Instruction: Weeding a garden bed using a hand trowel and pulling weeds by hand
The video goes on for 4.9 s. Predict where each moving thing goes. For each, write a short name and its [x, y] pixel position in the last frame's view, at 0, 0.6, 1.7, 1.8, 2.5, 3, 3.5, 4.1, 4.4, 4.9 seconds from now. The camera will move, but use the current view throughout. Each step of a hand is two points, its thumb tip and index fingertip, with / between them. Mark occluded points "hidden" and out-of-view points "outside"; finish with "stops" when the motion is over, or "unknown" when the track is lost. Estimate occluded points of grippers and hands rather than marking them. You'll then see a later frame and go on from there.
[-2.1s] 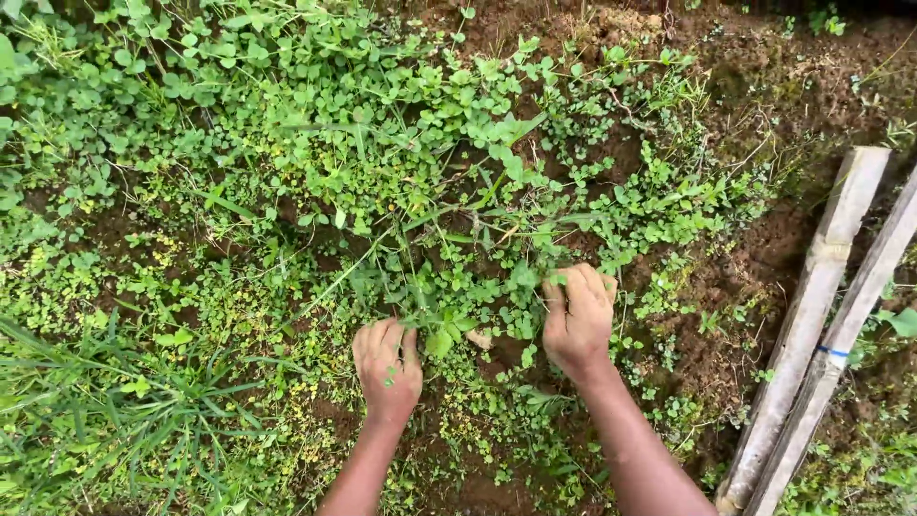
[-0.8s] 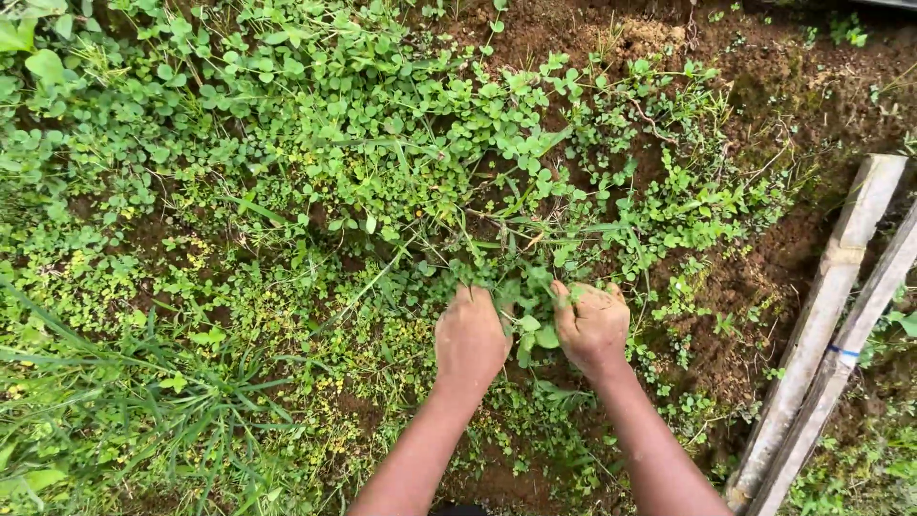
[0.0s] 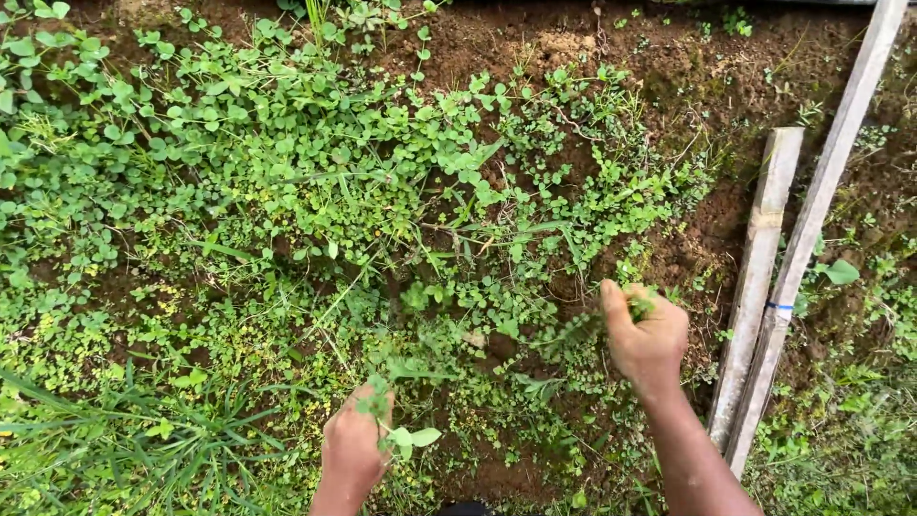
bunch of broad-leaved weeds and grass stems: [387, 416] [381, 318] [410, 216] [441, 205] [433, 173] [429, 193] [326, 254] [378, 186] [361, 197] [373, 245]
bunch of clover and small weeds: [619, 312] [638, 218] [587, 135] [546, 107] [529, 148] [520, 160] [462, 118] [475, 136] [501, 130] [558, 141]
left hand: [387, 394]/[385, 395] [393, 304]/[391, 274] [419, 193]/[371, 143] [440, 179]/[403, 109] [425, 143]/[422, 135] [418, 161]/[415, 162] [330, 251]/[302, 232] [377, 170]/[380, 158] [352, 188]/[357, 195] [375, 256]/[383, 258]
right hand: [605, 286]/[612, 322] [630, 244]/[635, 231] [567, 136]/[581, 119] [519, 139]/[551, 75] [523, 162]/[529, 161] [509, 179]/[529, 161] [446, 104]/[466, 121] [469, 116]/[475, 150] [493, 110]/[487, 143] [546, 116]/[535, 136]

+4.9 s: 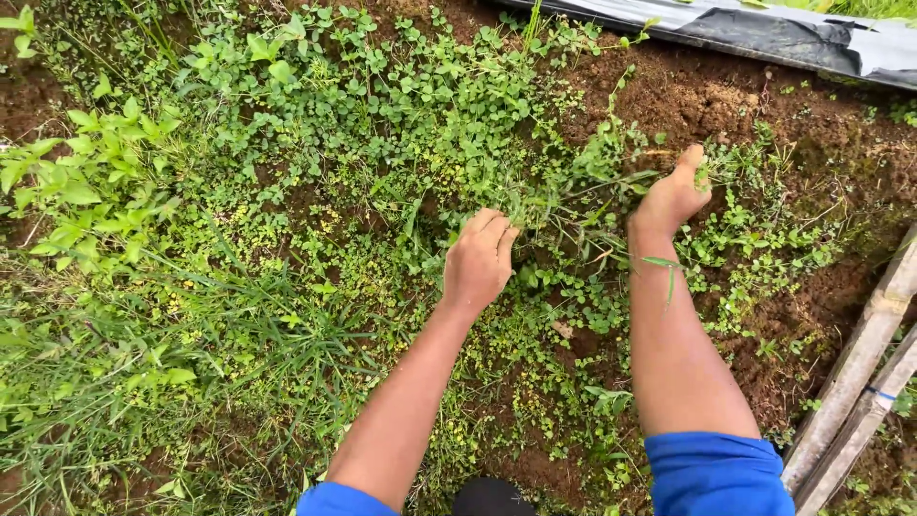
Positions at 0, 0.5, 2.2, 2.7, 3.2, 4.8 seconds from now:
rusty flat-bladed hand trowel: hidden hidden hidden hidden outside [667, 493]
bunch of broad-leaved weeds and grass stems: [510, 219] [540, 203] [449, 322] [313, 418] hidden hidden
bunch of clover and small weeds: [695, 175] [691, 254] hidden hidden hidden hidden
left hand: [511, 228]/[512, 233] [537, 206]/[532, 186] [438, 319]/[439, 322] [264, 390]/[259, 407] [218, 507]/[188, 488] [348, 405]/[329, 401]
right hand: [691, 151]/[674, 166] [681, 241]/[680, 260] unknown

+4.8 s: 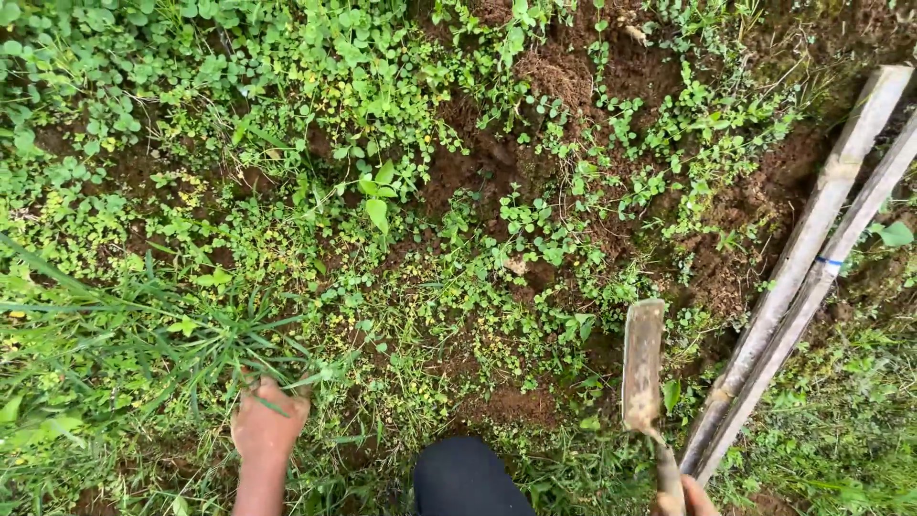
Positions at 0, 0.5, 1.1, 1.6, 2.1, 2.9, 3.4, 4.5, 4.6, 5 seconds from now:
rusty flat-bladed hand trowel: [643, 404] [621, 279] [525, 350] [597, 319] [534, 334] [628, 244] [628, 194] [415, 192] [440, 164] [437, 176]
left hand: [300, 401]/[276, 403] [296, 396]/[277, 415] [297, 399]/[283, 421] [297, 398]/[275, 412] [295, 398]/[273, 400] [282, 420]/[258, 406] [298, 399]/[272, 415] [283, 414]/[255, 383] [295, 398]/[255, 382] [297, 396]/[282, 407]
right hand: [669, 482]/[668, 472] [612, 354]/[605, 336] [541, 432]/[550, 395] [593, 401]/[607, 368] [556, 413]/[557, 378] [639, 308]/[613, 307] [623, 259]/[613, 266] [412, 257]/[414, 259] [426, 234]/[427, 240] [431, 242]/[432, 250]

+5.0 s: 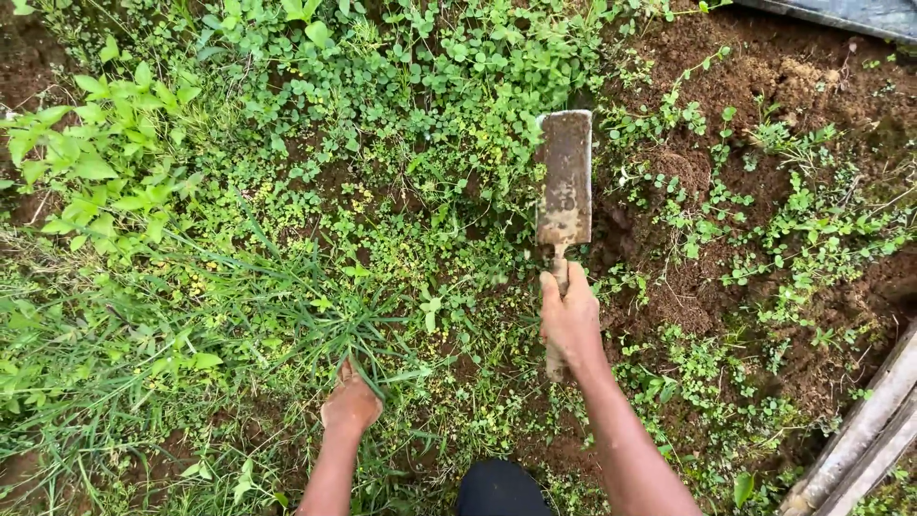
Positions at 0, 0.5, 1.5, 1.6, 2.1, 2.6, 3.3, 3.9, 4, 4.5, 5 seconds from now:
rusty flat-bladed hand trowel: [563, 225] [552, 211] [574, 167] [546, 166] [548, 159] [517, 161] [481, 214] [509, 180] [531, 166] [519, 162] [533, 174]
left hand: [378, 391]/[362, 399] [374, 397]/[360, 390] [386, 389]/[366, 403] [380, 396]/[371, 406] [363, 399]/[361, 395] [372, 399]/[366, 396] [382, 399]/[360, 387] [371, 403]/[349, 362] [369, 405]/[349, 363] [368, 405]/[353, 382] [373, 402]/[350, 367]
right hand: [548, 277]/[547, 284] [543, 263]/[541, 270] [559, 217]/[555, 224] [532, 218]/[529, 227] [532, 209]/[534, 215] [500, 211]/[502, 210] [484, 266]/[484, 266] [498, 235]/[501, 241] [517, 217]/[514, 221] [524, 207]/[521, 213] [533, 219]/[530, 237]

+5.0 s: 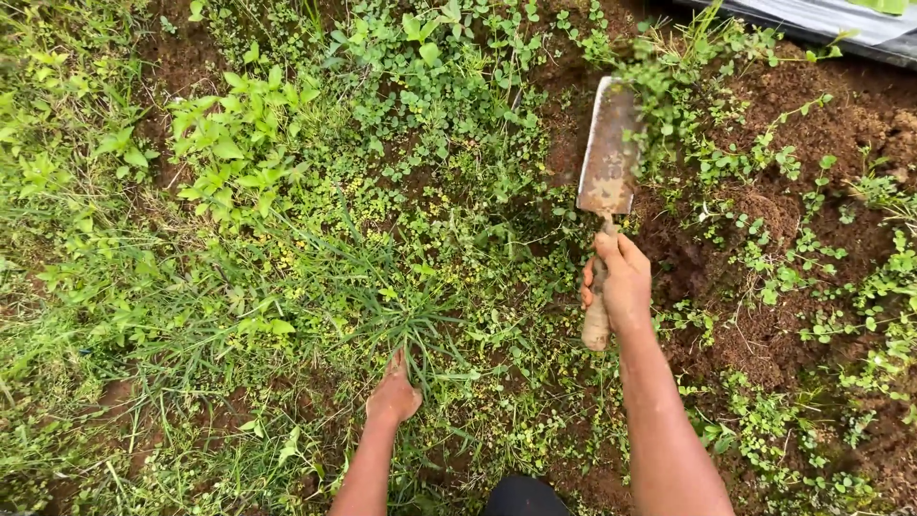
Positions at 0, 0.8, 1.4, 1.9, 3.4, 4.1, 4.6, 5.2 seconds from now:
rusty flat-bladed hand trowel: [605, 195] [598, 185] [664, 169] [712, 170] [520, 250] [521, 344] [513, 350] [512, 319]
left hand: [416, 394]/[399, 357] [420, 393]/[404, 358] [415, 396]/[402, 367] [411, 392]/[398, 357] [411, 391]/[405, 362] [405, 399]/[400, 377] [371, 458]/[391, 456] [399, 480]/[398, 478]
right hand: [599, 238]/[593, 255] [595, 227]/[589, 233] [647, 220]/[633, 230] [678, 227]/[662, 234] [517, 295]/[519, 298] [525, 388]/[520, 387] [513, 390]/[507, 391] [499, 354]/[498, 360]

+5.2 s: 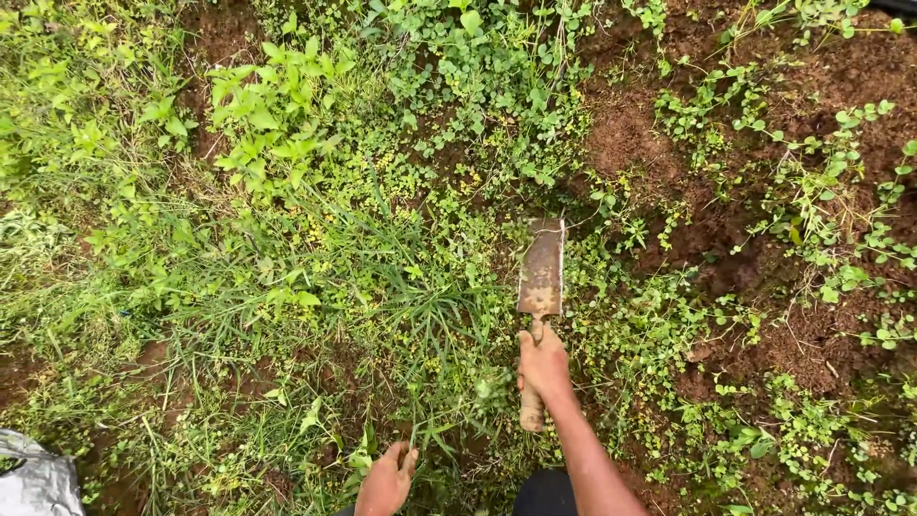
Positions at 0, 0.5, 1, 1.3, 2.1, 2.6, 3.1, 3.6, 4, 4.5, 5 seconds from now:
rusty flat-bladed hand trowel: [539, 302] [501, 316] [470, 341] [499, 320] [427, 372] [482, 329] [490, 320] [442, 346] [458, 385] [535, 368] [528, 366]
tuft of long-bladed grass: [428, 297] [428, 297] [435, 308] [430, 305] [403, 308] [406, 322] [406, 322] [386, 347] [382, 381] hidden hidden
left hand: [415, 455]/[414, 454] [404, 445]/[402, 442] [370, 433]/[376, 425] [361, 432]/[369, 424] [336, 438]/[346, 428] [341, 439]/[345, 427] [335, 439]/[343, 427] [332, 439]/[341, 428] [329, 440]/[339, 428] [339, 435]/[348, 426] [340, 439]/[348, 426]
right hand: [523, 338]/[522, 343] [484, 357]/[485, 362] [459, 380]/[460, 386] [482, 364]/[485, 369] [442, 418]/[445, 410] [472, 373]/[474, 377] [467, 361]/[469, 363] [452, 395]/[456, 387] [483, 435]/[484, 420] [549, 422]/[553, 415] [533, 422]/[541, 420]

